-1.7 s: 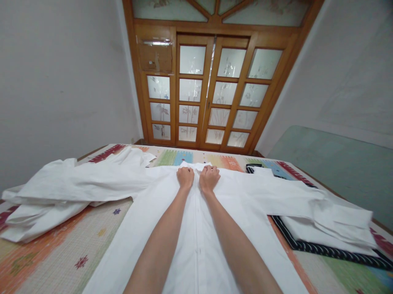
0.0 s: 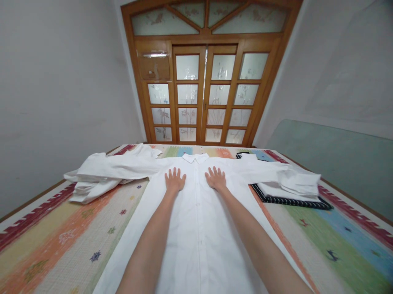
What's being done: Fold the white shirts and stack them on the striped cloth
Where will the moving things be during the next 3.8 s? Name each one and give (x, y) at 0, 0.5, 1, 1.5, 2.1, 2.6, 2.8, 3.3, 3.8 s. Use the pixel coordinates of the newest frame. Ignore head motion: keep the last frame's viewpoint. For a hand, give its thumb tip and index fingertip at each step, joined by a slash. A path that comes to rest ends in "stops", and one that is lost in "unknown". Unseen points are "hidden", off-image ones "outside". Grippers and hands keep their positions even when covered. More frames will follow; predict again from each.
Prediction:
white button-up shirt: (198, 211) (197, 207) (198, 205) (198, 201) stops
right hand: (206, 173)/(209, 168) (207, 174)/(210, 169) (205, 172)/(207, 166) (194, 165)/(196, 158) (191, 160)/(194, 158) (191, 161)/(196, 157) (191, 164)/(195, 158) (192, 171)/(196, 167) (198, 170)/(196, 172)

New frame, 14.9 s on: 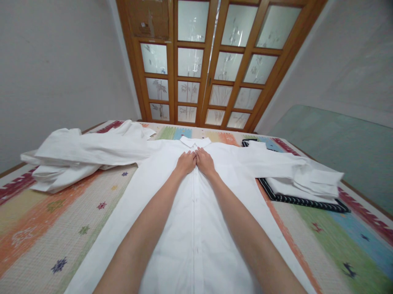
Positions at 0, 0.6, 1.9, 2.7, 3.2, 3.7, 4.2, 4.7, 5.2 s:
white button-up shirt: (196, 194) (196, 196) (194, 202) stops
left hand: (195, 158)/(196, 157) (192, 160)/(195, 155) (189, 173)/(193, 169) (188, 175)/(195, 177) stops
right hand: (198, 155)/(194, 153) (194, 159)/(193, 153) (196, 175)/(194, 175) (195, 174)/(196, 175) (196, 176)/(198, 177) (197, 174)/(199, 177) (200, 172)/(199, 178) (199, 175)/(196, 177) (196, 177)/(197, 178)

